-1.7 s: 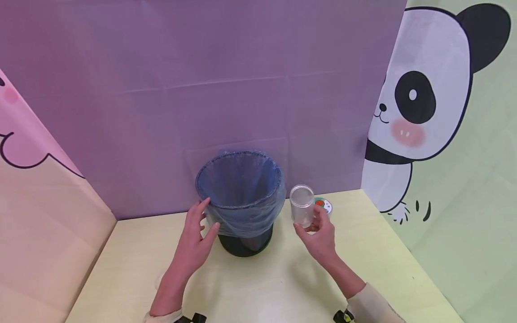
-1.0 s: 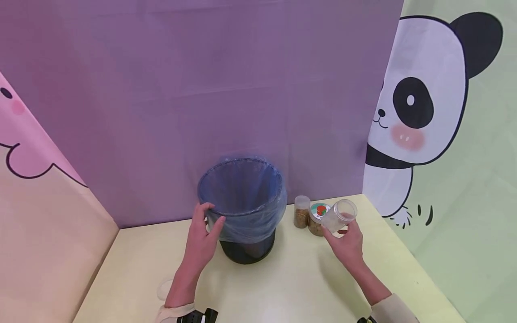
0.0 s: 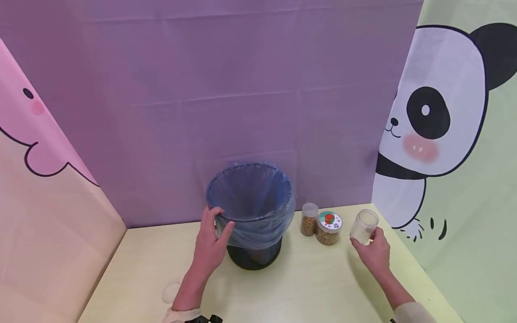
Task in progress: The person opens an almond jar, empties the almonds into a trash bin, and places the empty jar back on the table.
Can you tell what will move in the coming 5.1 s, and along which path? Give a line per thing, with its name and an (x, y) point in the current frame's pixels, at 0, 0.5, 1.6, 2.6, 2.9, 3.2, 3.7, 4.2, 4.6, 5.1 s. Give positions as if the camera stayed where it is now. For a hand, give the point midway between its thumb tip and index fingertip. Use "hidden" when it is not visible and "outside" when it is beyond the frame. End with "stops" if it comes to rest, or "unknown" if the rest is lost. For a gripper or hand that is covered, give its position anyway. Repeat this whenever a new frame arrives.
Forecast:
small empty clear jar: (364, 226) (369, 228) (370, 232) stops
right hand: (352, 233) (357, 235) (359, 238) (358, 243) (358, 243) (359, 243) (357, 252) (339, 250) (332, 245) (328, 238)

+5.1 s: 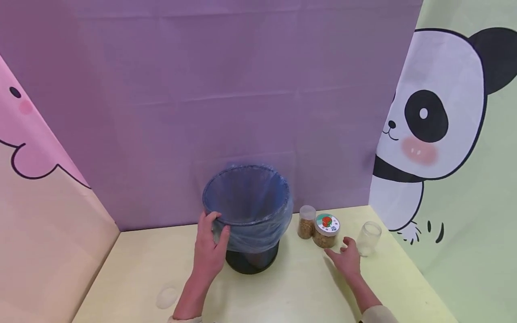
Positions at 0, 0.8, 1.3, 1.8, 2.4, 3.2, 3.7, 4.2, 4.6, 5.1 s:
wide clear almond jar: (326, 234) (326, 233) (326, 234) (326, 233) (327, 239) (325, 250) (318, 257) (309, 266) (300, 273) (296, 275)
jar lid with colorful label: (327, 223) (327, 223) (327, 223) (328, 223) (329, 229) (327, 241) (320, 248) (309, 258) (296, 266) (288, 270)
right hand: (325, 240) (320, 235) (318, 235) (317, 234) (318, 239) (316, 249) (310, 257) (301, 264) (290, 270) (285, 271)

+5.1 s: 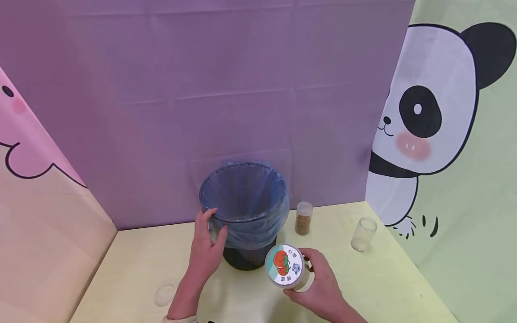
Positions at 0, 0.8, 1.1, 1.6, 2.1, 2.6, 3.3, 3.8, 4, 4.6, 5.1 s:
wide clear almond jar: (293, 271) (289, 260) (283, 263) (277, 272) (274, 278) (276, 281) (274, 281) (269, 282) (266, 280) (273, 279) (271, 282)
jar lid with colorful label: (284, 266) (272, 260) (266, 264) (259, 273) (255, 279) (256, 282) (255, 282) (248, 282) (247, 280) (253, 280) (251, 282)
left hand: (215, 217) (230, 246) (250, 257) (258, 271) (256, 275) (259, 279) (259, 274) (252, 272) (249, 268) (248, 277) (247, 278)
right hand: (282, 267) (282, 258) (277, 260) (272, 270) (268, 275) (272, 276) (268, 278) (261, 279) (261, 276) (268, 276) (266, 279)

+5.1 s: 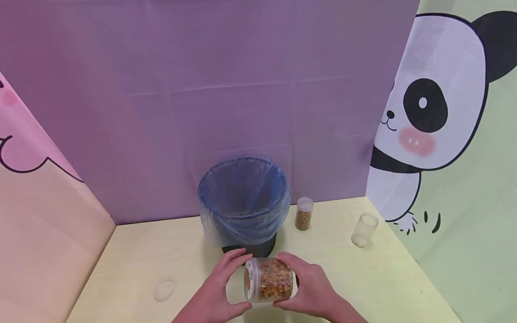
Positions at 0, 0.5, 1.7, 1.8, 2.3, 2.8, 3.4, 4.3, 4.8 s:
jar lid with colorful label: (251, 280) (252, 279) (252, 280) (251, 281) (251, 281) (250, 286) (250, 283) (245, 285) (230, 282)
left hand: (247, 275) (247, 274) (246, 274) (247, 274) (245, 273) (245, 277) (243, 277) (240, 279) (229, 275)

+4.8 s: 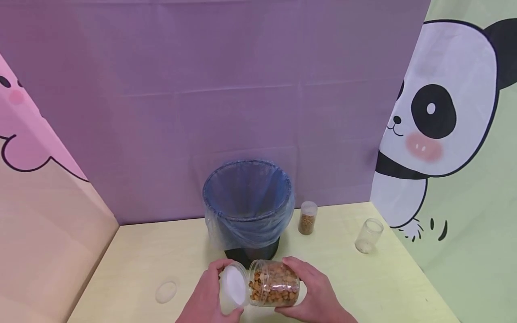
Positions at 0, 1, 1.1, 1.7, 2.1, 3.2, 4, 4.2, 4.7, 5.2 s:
wide clear almond jar: (274, 284) (276, 285) (278, 285) (282, 281) (284, 278) (284, 280) (286, 278) (291, 273) (298, 247) (310, 221)
jar lid with colorful label: (233, 285) (189, 289) (185, 286) (166, 264) (159, 259) (158, 267) (160, 273) stops
left hand: (232, 278) (185, 285) (180, 284) (160, 263) (153, 259) (152, 265) (157, 258) (166, 249) (198, 220) (220, 213)
right hand: (270, 280) (274, 282) (275, 282) (281, 278) (281, 276) (282, 278) (284, 276) (288, 272) (293, 248) (304, 224)

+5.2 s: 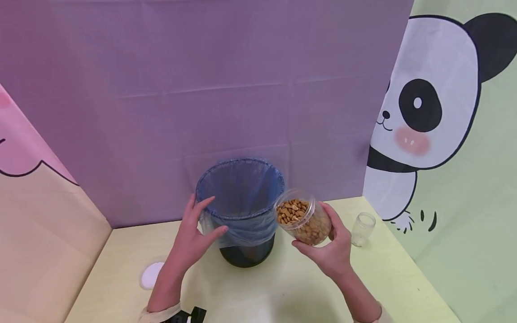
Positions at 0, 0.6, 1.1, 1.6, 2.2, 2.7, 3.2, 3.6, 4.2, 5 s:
wide clear almond jar: (303, 217) (303, 184) (292, 166) (284, 169) (275, 169) (272, 169) stops
right hand: (297, 221) (299, 186) (289, 168) (281, 168) (274, 168) (271, 169) stops

